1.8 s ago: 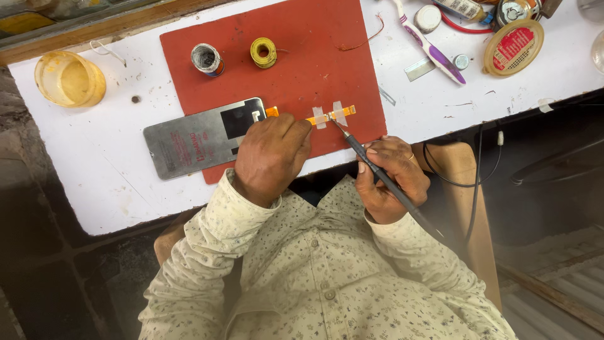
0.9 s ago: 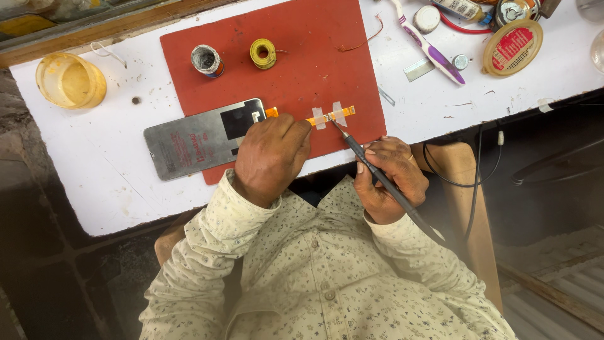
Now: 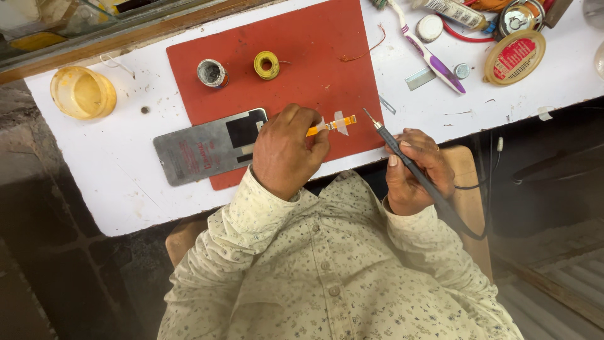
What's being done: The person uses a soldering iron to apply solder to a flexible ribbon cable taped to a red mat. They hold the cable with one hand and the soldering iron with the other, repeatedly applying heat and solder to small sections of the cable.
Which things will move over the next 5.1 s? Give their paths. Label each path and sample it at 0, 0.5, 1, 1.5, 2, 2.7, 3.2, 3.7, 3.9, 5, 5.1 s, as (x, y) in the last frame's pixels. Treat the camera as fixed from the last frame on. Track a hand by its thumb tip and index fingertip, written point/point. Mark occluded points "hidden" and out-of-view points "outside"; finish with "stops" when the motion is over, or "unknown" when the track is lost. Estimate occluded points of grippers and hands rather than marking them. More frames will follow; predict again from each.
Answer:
soldering iron with dark grey handle: (407, 161) (402, 164) (402, 164) (402, 166) (398, 169) (397, 171) (361, 138) (364, 145) stops
left hand: (324, 131)/(317, 123) (323, 135)/(315, 128) (322, 133)/(317, 125) (323, 131)/(317, 124) (324, 132)/(318, 132) (318, 154)/(319, 125) (321, 155)/(324, 124) (324, 154)/(325, 124) (323, 151)/(327, 120) (242, 178)/(205, 115) (233, 182)/(198, 119)
right hand: (392, 153)/(405, 147) (390, 155)/(402, 150) (390, 156)/(402, 151) (389, 158)/(400, 153) (386, 161)/(398, 156) (386, 165)/(396, 159) (350, 138)/(347, 136) (358, 148)/(354, 144) (357, 148)/(354, 145) (357, 144)/(353, 143) (359, 143)/(354, 142)

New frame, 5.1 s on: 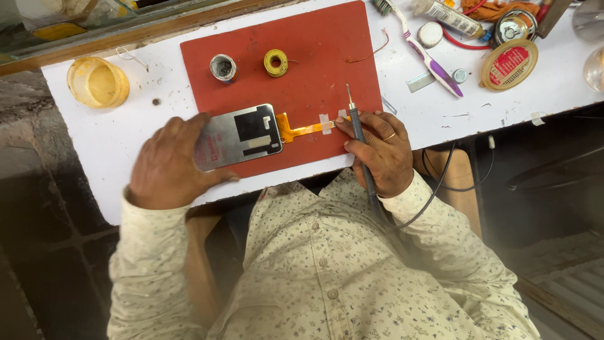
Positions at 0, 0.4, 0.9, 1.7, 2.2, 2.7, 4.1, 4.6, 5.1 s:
soldering iron with dark grey handle: (363, 147) (362, 147) (362, 147) (368, 144) (367, 148) (374, 159) (394, 184) (384, 192) (383, 190)
left hand: (233, 183)/(202, 119) (192, 185)/(165, 126) (190, 186)/(164, 124) (319, 158)/(322, 126) (314, 161)/(324, 129) (319, 173)/(329, 135) (327, 147)/(322, 141) stops
right hand: (359, 148)/(354, 146) (358, 146)/(352, 146) (357, 144)/(351, 144) (363, 144)/(357, 142) (359, 149)/(356, 147) (368, 158)/(364, 157) (384, 179)/(388, 167) (369, 180)/(378, 172) (369, 178)/(377, 169)

